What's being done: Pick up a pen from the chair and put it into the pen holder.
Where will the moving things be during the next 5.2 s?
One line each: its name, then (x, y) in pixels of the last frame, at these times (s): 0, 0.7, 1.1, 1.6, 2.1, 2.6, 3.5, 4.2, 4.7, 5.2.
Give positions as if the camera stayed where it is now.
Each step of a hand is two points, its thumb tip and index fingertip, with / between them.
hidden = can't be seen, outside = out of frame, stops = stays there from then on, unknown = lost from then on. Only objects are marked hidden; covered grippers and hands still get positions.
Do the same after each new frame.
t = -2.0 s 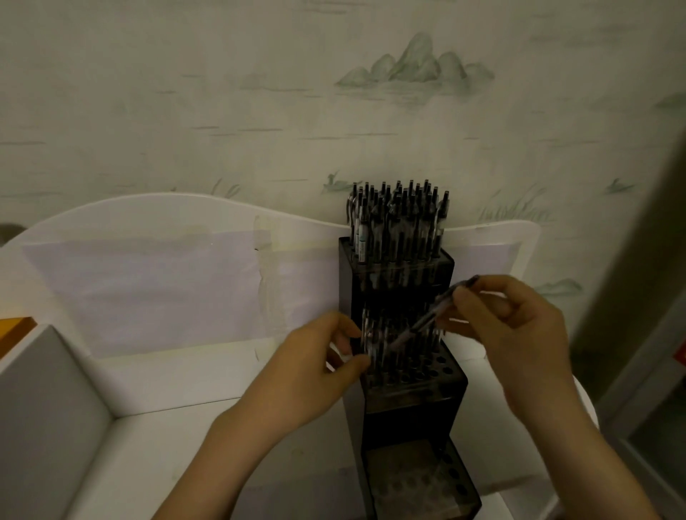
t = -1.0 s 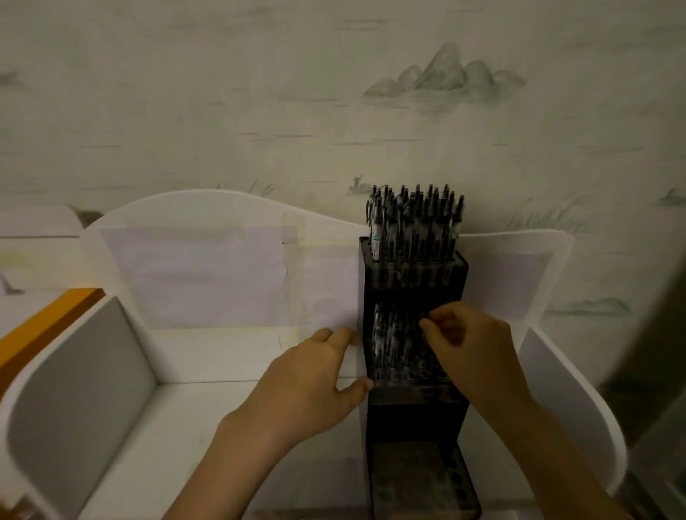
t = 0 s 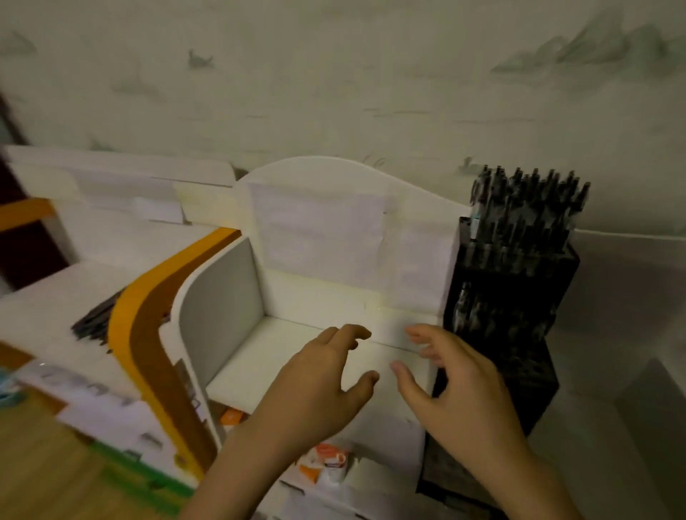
bunch of black gel pens: hidden hidden hidden hidden hidden (111, 295) (106, 285) (82, 232) (64, 236) (72, 354)
left hand: (376, 368)/(368, 323) outside outside (25, 282)/(29, 256) (102, 292)/(103, 283) (117, 303)/(114, 297) (108, 287)/(107, 281) (88, 234)/(85, 233) (76, 227)/(76, 231) (75, 361)/(94, 349)
right hand: (384, 369)/(396, 329) outside outside (46, 290)/(66, 268) (96, 290)/(119, 273) (102, 287)/(125, 272) (102, 273)/(122, 261) (63, 217)/(83, 198) (25, 235)/(52, 205) outside/(31, 402)

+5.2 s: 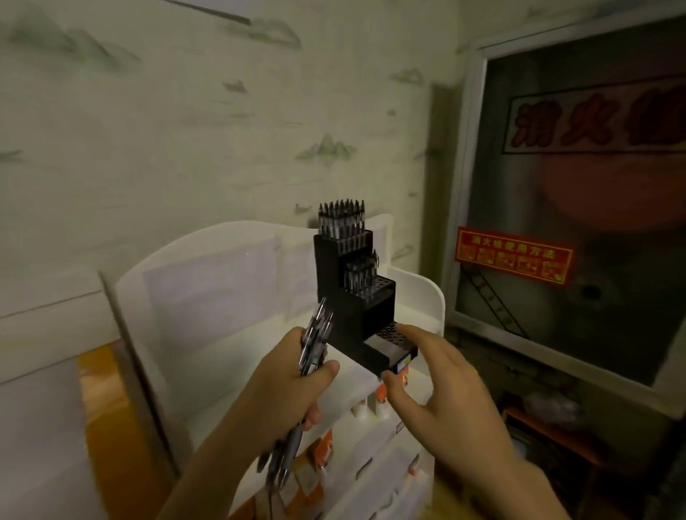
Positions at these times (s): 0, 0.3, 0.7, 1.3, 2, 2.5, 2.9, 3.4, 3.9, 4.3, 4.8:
bunch of black gel pens: (300, 386) (365, 342) (376, 289) (383, 276) (367, 276) (364, 276) (364, 275) (372, 276) (376, 276) (372, 276) (367, 277)
black gel pen: hidden hidden hidden (390, 263) (396, 240) (385, 255) (380, 266) hidden hidden hidden hidden
black gel pen: hidden hidden hidden hidden hidden hidden hidden hidden (379, 261) (396, 236) (391, 248)
left hand: (338, 354)/(327, 351) (390, 324)/(381, 322) (395, 281)/(387, 276) (395, 272)/(389, 270) (379, 269)/(373, 267) (376, 268)/(369, 269) (376, 267)/(367, 270) (384, 269)/(378, 267) (389, 270)/(382, 268) (383, 269)/(378, 269) (377, 269)/(372, 272)
right hand: (383, 374)/(397, 320) (419, 339)/(426, 299) (402, 272)/(400, 256) (396, 248)/(394, 258) (398, 230)/(398, 229) (383, 244)/(384, 241) (375, 259)/(380, 259) (382, 248)/(379, 250) (388, 250)/(379, 256) (404, 224)/(402, 222) (390, 244)/(390, 235)

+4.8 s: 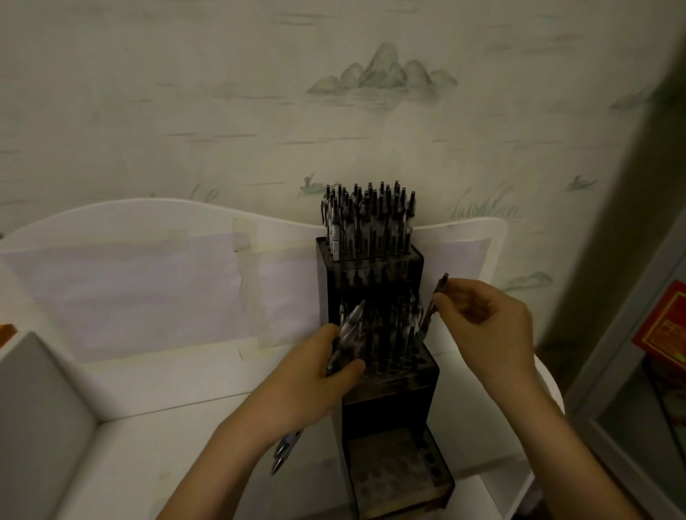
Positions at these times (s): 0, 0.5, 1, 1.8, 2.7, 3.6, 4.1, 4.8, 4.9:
bunch of black gel pens: (332, 367) (329, 366) (335, 375) (285, 411) (272, 420) (297, 418) (310, 413) (289, 411) (289, 411)
black gel pen: (431, 311) (417, 332) hidden hidden hidden hidden hidden hidden hidden
black gel pen: hidden hidden hidden (377, 321) (344, 337) hidden hidden hidden hidden
black gel pen: hidden hidden hidden hidden hidden hidden (327, 385) (379, 334) (375, 335)
left hand: (363, 357)/(351, 358) (360, 356)/(348, 358) (368, 373)/(365, 364) (321, 386)/(314, 391) (310, 396)/(303, 400) (332, 398)/(328, 387) (351, 402)/(339, 395) (326, 385)/(317, 400) (326, 387)/(317, 399)
right hand: (434, 300)/(440, 284) (418, 324)/(420, 315) (381, 341)/(375, 326) (400, 295)/(402, 288) (343, 313)/(349, 305) (323, 394)/(320, 376) (342, 381)/(339, 365) (389, 317)/(387, 293) (386, 321)/(382, 297)

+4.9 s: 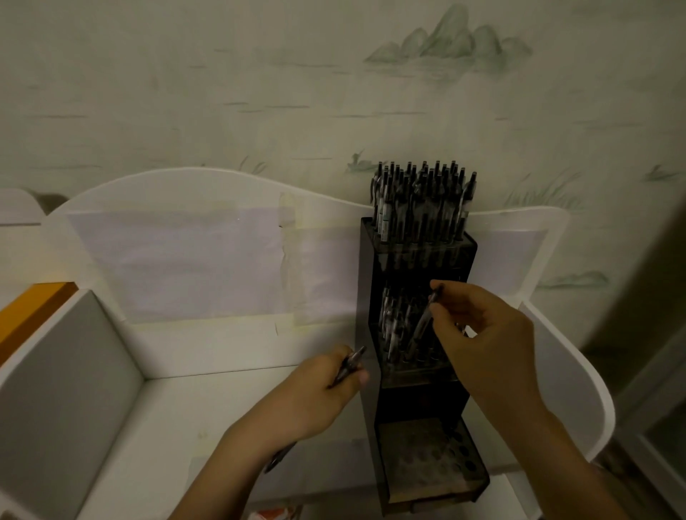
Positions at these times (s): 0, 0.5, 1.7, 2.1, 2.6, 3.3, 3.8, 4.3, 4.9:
bunch of black gel pens: (330, 388) (332, 387) (374, 396) (361, 389) (347, 394) (356, 389) hidden hidden hidden
black gel pen: (423, 322) (412, 337) hidden hidden hidden hidden hidden hidden hidden
black gel pen: hidden hidden (402, 372) (477, 316) (439, 327) hidden hidden hidden hidden
black gel pen: hidden hidden hidden hidden hidden hidden (378, 381) (476, 310) (449, 331)
left hand: (368, 369)/(359, 380) (371, 366)/(363, 378) (417, 384)/(409, 392) (386, 375)/(395, 386) (379, 374)/(389, 382) (386, 373)/(393, 366) (400, 379)/(407, 378) (386, 372)/(389, 346) (381, 361)/(379, 324)
right hand: (436, 308)/(434, 282) (415, 330)/(418, 316) (435, 354)/(428, 342) (498, 301)/(498, 284) (447, 308)/(447, 291) (413, 354)/(418, 344) (397, 363)/(395, 364) (503, 284)/(499, 278) (450, 312)/(448, 301)

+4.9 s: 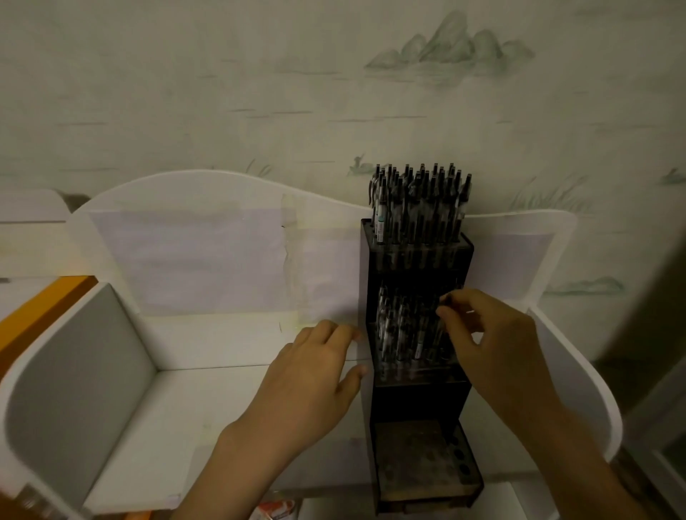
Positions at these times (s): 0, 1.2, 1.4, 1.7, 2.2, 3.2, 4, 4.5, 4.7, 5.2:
left hand: (369, 357)/(369, 321) (246, 449)/(235, 406) (135, 519)/(119, 467) outside outside outside outside outside outside outside
right hand: (440, 312)/(439, 301) (282, 447)/(281, 395) (187, 508)/(189, 441) outside outside outside outside outside outside outside

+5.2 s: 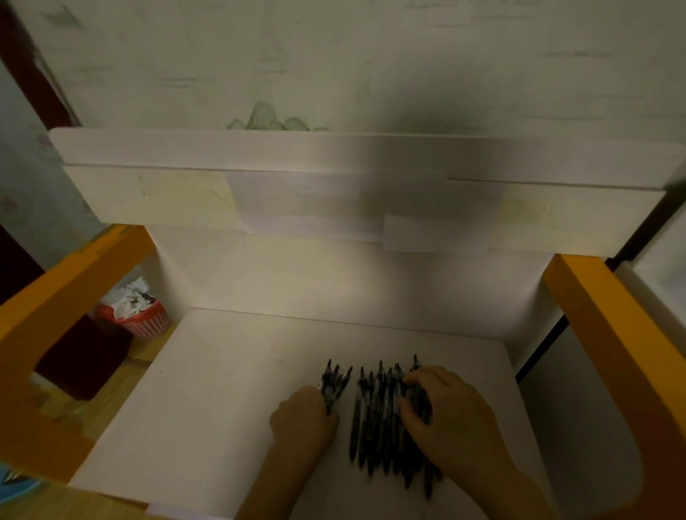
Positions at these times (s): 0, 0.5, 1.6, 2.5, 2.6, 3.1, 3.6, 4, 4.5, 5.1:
bunch of black gel pens: (330, 395) (316, 389) outside outside outside outside outside outside outside outside
left hand: (333, 400)/(318, 400) (319, 400)/(306, 394) outside unknown
right hand: (396, 397)/(398, 376) (395, 401)/(401, 383) outside unknown

